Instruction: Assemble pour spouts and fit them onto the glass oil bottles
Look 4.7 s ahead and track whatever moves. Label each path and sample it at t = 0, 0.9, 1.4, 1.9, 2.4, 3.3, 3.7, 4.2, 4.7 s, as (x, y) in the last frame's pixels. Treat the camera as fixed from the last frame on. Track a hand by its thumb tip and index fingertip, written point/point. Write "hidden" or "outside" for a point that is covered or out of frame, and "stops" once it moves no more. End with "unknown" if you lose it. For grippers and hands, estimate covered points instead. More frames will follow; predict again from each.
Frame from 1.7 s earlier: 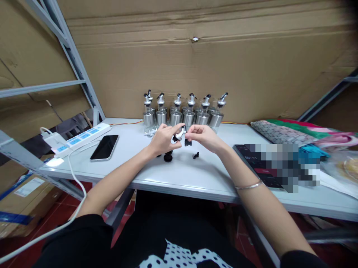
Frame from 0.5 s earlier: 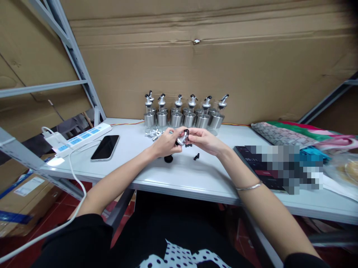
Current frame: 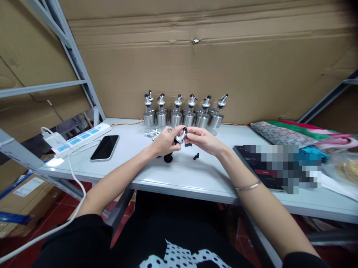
right hand: (186, 135)/(181, 135) (186, 135)/(183, 136) (186, 133)/(183, 130) (186, 135)/(182, 130) (187, 133)/(184, 127) (189, 129)/(190, 131) (188, 131)/(190, 133) (187, 133)/(188, 133) (188, 134)/(187, 132)

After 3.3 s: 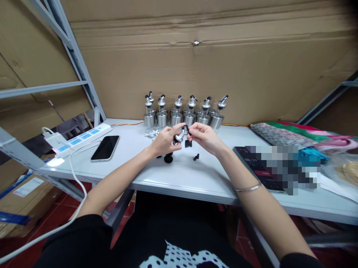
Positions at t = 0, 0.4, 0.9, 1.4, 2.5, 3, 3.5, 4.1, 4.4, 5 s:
right hand: (190, 130)/(191, 132) (188, 132)/(190, 134) (188, 134)/(189, 133) (188, 135)/(187, 133) (186, 136)/(183, 135) (189, 138)/(182, 136) (187, 137)/(180, 136) (187, 136)/(183, 137) (187, 138)/(182, 136) (188, 135)/(184, 131)

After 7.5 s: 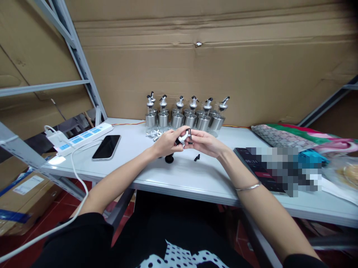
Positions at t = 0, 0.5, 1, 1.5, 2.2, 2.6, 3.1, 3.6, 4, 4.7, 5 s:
silver pour spout with black cap: (184, 138) (186, 139) (186, 139) (186, 139) (187, 140) (186, 137) (190, 140) stops
left hand: (178, 144)/(189, 129) (178, 145)/(190, 131) (178, 146)/(192, 132) (178, 145)/(191, 132) (179, 147)/(193, 133) (182, 143)/(189, 127) (182, 135)/(188, 131) (183, 136)/(186, 133) stops
right hand: (191, 138)/(184, 136) (191, 141)/(185, 138) (192, 142)/(186, 139) (190, 142)/(184, 139) (190, 144)/(185, 140) (189, 134)/(184, 133) (188, 134)/(184, 139) (190, 125)/(186, 138) (191, 124)/(186, 140) (188, 137)/(186, 140) (188, 136)/(186, 140)

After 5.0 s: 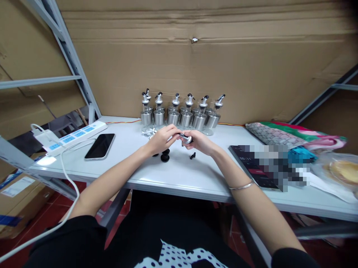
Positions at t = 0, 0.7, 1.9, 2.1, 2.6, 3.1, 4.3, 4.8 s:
silver pour spout with black cap: (186, 138) (186, 140) (187, 142) (187, 143) (187, 143) (187, 143) (187, 140) (199, 133)
right hand: (183, 134)/(181, 139) (183, 136)/(182, 139) (183, 140)/(183, 145) (183, 140)/(183, 144) (183, 140)/(183, 145) (182, 140)/(183, 145) (181, 133)/(183, 141) (191, 123)/(200, 130)

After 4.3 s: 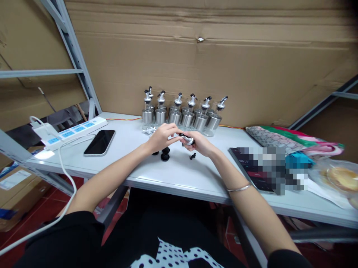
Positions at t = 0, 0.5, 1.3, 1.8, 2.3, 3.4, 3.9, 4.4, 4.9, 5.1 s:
silver pour spout with black cap: (188, 140) (201, 133) (200, 131) (202, 131) (199, 132) (206, 125) (214, 116) (198, 124) (196, 126) (195, 130)
left hand: (183, 138)/(183, 135) (182, 137)/(184, 131) (180, 136)/(183, 132) (168, 95)/(169, 89) (172, 96)/(171, 97) (202, 135)/(197, 134) (198, 141)/(190, 129) (198, 150)/(191, 122) (197, 150)/(192, 123) (198, 152)/(194, 127)
right hand: (182, 133)/(184, 140) (193, 123)/(201, 130) (197, 117)/(202, 132) (198, 118)/(203, 130) (195, 119)/(200, 132) (207, 112)/(203, 120) (222, 97)/(211, 110) (197, 107)/(203, 118) (197, 106)/(199, 123) (196, 110)/(198, 125)

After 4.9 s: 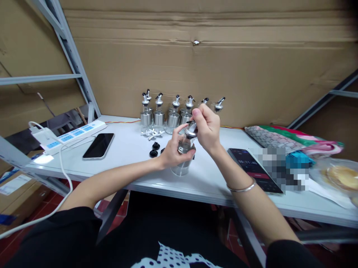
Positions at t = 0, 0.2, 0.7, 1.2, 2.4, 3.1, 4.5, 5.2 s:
silver pour spout with black cap: (192, 128) (192, 131) (190, 125) (153, 80) (160, 95) stops
glass oil bottle with steel sleeve: (182, 156) (182, 158) (181, 155) (157, 111) (160, 114) stops
left hand: (195, 151)/(189, 125) (196, 154)/(191, 128) (195, 141)/(190, 141) (160, 90)/(158, 92) (161, 115)/(162, 102) (165, 138)/(168, 138) (159, 139)/(167, 129) (162, 143)/(172, 138)
right hand: (193, 108)/(195, 124) (192, 112)/(195, 127) (188, 111)/(194, 119) (208, 114)/(203, 120) (199, 120)/(196, 124) (196, 121)/(194, 127) (176, 152)/(180, 148) (177, 152)/(179, 148)

